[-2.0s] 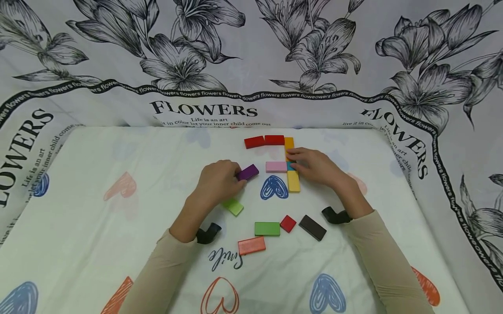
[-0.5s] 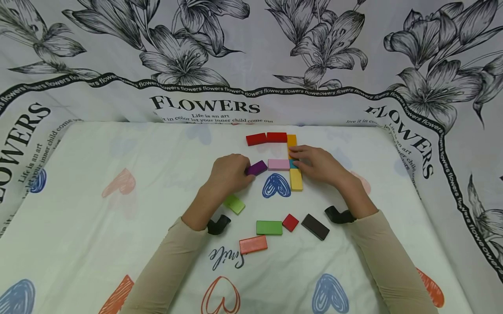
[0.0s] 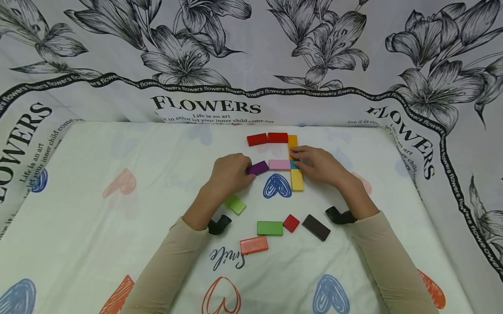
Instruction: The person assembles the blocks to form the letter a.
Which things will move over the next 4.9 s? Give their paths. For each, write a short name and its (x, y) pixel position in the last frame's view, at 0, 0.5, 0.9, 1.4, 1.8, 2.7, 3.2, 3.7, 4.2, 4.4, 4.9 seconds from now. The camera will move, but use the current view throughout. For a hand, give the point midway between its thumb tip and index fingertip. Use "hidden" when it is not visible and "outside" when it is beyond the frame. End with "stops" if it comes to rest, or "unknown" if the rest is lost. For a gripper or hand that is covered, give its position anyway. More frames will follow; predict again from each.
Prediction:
light green block: (235, 204) (235, 204) (235, 204) (235, 204) (235, 204) (235, 204) (235, 204) (235, 204) (232, 199) (230, 194) (235, 179)
left hand: (247, 174) (247, 173) (247, 172) (246, 172) (247, 172) (240, 180) (231, 191) (223, 201) (220, 202) (218, 197) (227, 186)

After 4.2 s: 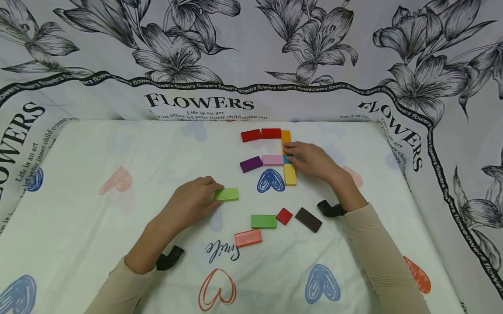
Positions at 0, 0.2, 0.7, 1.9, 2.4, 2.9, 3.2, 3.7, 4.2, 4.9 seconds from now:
light green block: (226, 194) (225, 189) (229, 175) (236, 179) (238, 180) (239, 181) stops
left hand: (215, 197) (212, 193) (221, 182) (229, 193) (231, 195) (234, 183) (235, 184) stops

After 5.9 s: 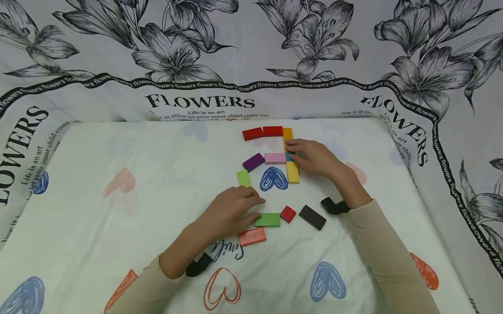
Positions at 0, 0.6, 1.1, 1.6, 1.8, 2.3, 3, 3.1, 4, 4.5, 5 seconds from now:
green block: (267, 220) (267, 220) (260, 213) (261, 204) (262, 203) (263, 199) stops
left hand: (257, 212) (259, 221) (251, 216) (251, 205) (252, 202) (255, 200) (255, 198) (255, 196) (247, 185) (253, 185) (251, 192)

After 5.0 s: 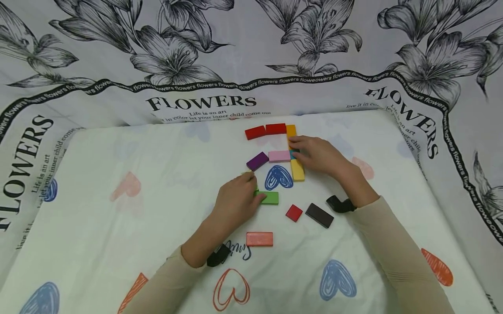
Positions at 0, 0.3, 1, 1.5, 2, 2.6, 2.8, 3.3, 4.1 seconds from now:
dark brown block: (320, 215) (320, 215) (320, 215) (318, 215) (320, 213) (319, 208) (319, 202) (318, 196) (316, 197)
right hand: (285, 150) (287, 149) (303, 176) (317, 208) (323, 221) (321, 215) (321, 208) (321, 202) (308, 207)

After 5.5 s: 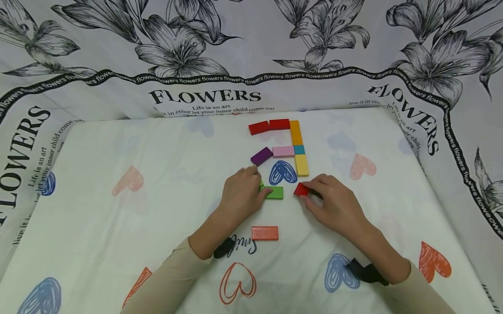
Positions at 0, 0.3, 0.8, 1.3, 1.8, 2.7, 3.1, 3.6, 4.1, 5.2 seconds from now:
coral orange block: (265, 233) (265, 233) (265, 233) (265, 233) (265, 233) (265, 233) (265, 233) (265, 233) (265, 234) (294, 196)
right hand: (299, 194) (299, 187) (302, 184) (302, 184) (303, 185) (298, 188) (287, 198) (268, 228) (264, 239) (297, 195)

